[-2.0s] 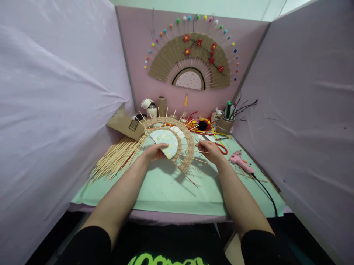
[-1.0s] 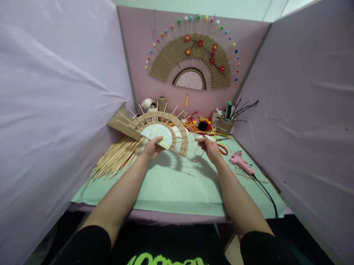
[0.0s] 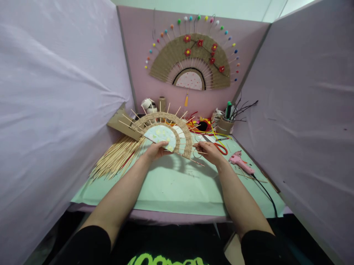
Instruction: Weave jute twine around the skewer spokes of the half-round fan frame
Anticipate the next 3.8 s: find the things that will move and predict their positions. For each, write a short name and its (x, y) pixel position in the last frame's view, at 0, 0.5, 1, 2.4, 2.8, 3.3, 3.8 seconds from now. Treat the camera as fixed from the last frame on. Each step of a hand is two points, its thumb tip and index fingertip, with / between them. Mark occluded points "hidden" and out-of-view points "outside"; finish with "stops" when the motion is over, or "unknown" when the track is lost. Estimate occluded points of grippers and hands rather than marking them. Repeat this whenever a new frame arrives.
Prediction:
half-round woven fan frame with skewer spokes: (163, 132) (154, 127) (152, 126) (155, 129) (161, 132) (158, 132) (156, 132)
loose length of jute twine: (197, 150) (197, 141) (196, 144) (191, 145) (191, 151) (194, 145) (196, 144)
left hand: (168, 143)/(170, 136) (164, 138)/(162, 129) (162, 136)/(161, 128) (163, 138)/(163, 132) (166, 140)/(167, 136) (164, 140)/(165, 135) (161, 140)/(163, 136)
right hand: (199, 141)/(195, 146) (199, 140)/(197, 141) (207, 134)/(195, 141) (192, 145)/(192, 148) (189, 148)/(191, 152) (194, 143)/(196, 146) (198, 143)/(200, 144)

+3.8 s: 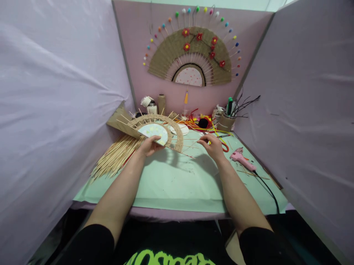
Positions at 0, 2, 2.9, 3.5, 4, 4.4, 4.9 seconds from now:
half-round woven fan frame with skewer spokes: (155, 130) (172, 161) stops
ball of jute twine: hidden hidden (190, 121) (196, 134) (188, 139) stops
right hand: (198, 141)/(200, 142) (197, 143)/(195, 145) (196, 137)/(198, 128) (195, 142)/(199, 130) (190, 147)/(193, 134) (187, 148)/(192, 136) (189, 147)/(194, 138)

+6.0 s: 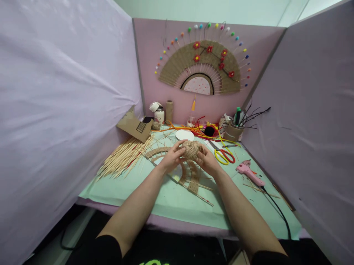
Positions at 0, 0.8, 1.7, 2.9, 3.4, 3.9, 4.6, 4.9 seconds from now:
ball of jute twine: (191, 150) (187, 148) (190, 149) (182, 148) (180, 146) (185, 149) (177, 144) (183, 149)
ring-shaped coil of jute twine: hidden hidden hidden (235, 133) (223, 137) (217, 157) stops
left hand: (186, 148)/(186, 142) (188, 155)/(182, 148) (186, 151)/(183, 146) (179, 143)/(181, 143) (183, 146)/(176, 139) (190, 156)/(182, 141) (180, 143)/(174, 140) (180, 144)/(181, 145)
right hand: (197, 151)/(194, 145) (194, 152)/(194, 150) (205, 148)/(205, 148) (232, 140)/(234, 140) (217, 143)/(220, 142) (194, 156)/(191, 147) (233, 138)/(229, 142) (245, 142)/(241, 142)

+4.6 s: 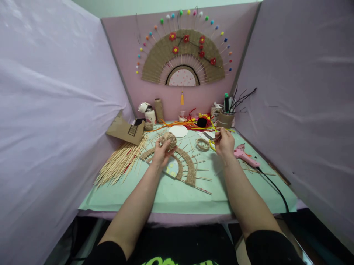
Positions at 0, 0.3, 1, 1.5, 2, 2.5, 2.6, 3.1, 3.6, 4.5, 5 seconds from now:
ball of jute twine: (168, 141) (175, 145) (174, 143) (177, 144) (179, 145) (180, 147) (180, 147) (181, 146) (179, 147) (181, 147) (183, 147)
left hand: (170, 140)/(165, 138) (171, 141)/(173, 141) (173, 142)/(168, 135) (175, 145)/(173, 137) (181, 152)/(176, 136) (180, 155)/(179, 139) (180, 155)/(180, 140) (180, 153)/(181, 139) (181, 150)/(178, 142) (181, 153)/(184, 146) (184, 153)/(183, 147)
right hand: (222, 125)/(219, 130) (235, 127)/(231, 128) (194, 140)/(197, 132) (187, 147)/(185, 141) (188, 144)/(187, 139) (186, 148)/(185, 142) (186, 149)/(185, 142) (186, 147)/(185, 142) (186, 149)/(184, 146) (188, 147)/(187, 145) (193, 145)/(192, 145)

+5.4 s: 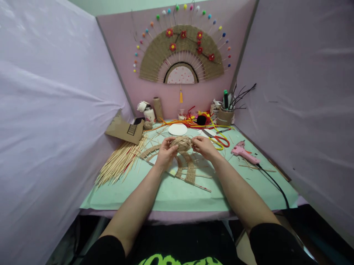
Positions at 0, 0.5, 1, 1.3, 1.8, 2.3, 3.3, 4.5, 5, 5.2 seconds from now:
half-round woven fan frame with skewer spokes: (173, 162) (173, 162) (173, 162) (173, 162) (173, 162) (173, 162) (165, 141) (157, 139) (156, 138) (159, 139)
ball of jute twine: (181, 144) (178, 142) (178, 146) (171, 140) (164, 116) (169, 118) stops
loose length of jute twine: hidden hidden (192, 138) (214, 125) (207, 128) (204, 134) (194, 138) (188, 149) stops
left hand: (179, 146)/(175, 139) (179, 146)/(175, 137) (179, 150)/(176, 138) (168, 137)/(169, 135) (163, 110)/(166, 109) (173, 135)/(174, 131) (171, 151)/(176, 147) (154, 148)/(162, 145) (152, 151)/(162, 143) (154, 153)/(164, 144)
right hand: (191, 141)/(192, 142) (188, 144)/(189, 144) (197, 139)/(198, 140) (217, 128)/(219, 130) (209, 130)/(211, 131) (206, 135)/(207, 134) (194, 135)/(192, 134) (185, 147)/(186, 149) (185, 145)/(187, 148) (185, 144)/(188, 147)

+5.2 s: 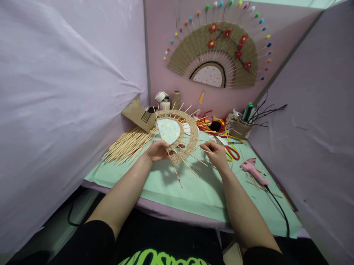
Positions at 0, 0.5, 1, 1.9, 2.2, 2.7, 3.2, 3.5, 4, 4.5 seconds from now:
half-round woven fan frame with skewer spokes: (175, 132) (171, 131) (178, 135) (176, 135) (177, 135) (180, 143) (169, 144) (170, 146) (173, 151) (176, 154)
loose length of jute twine: (204, 149) (213, 145) (210, 149) (216, 143) stops
left hand: (168, 145)/(178, 139) (168, 143)/(175, 139) (169, 140)/(178, 145) (166, 142)/(174, 144) (166, 143)/(177, 144) (169, 145)/(177, 142) (160, 144)/(168, 141) (161, 146)/(168, 143) (163, 151)/(174, 147) (165, 154)/(176, 150)
right hand: (201, 145)/(202, 149) (211, 141)/(211, 142) (203, 144)/(204, 149) (221, 138)/(221, 137) (218, 138)/(216, 139) (211, 141)/(212, 145) (212, 142)/(212, 142) (214, 141)/(212, 141) (211, 141)/(212, 145) (214, 140)/(215, 143)

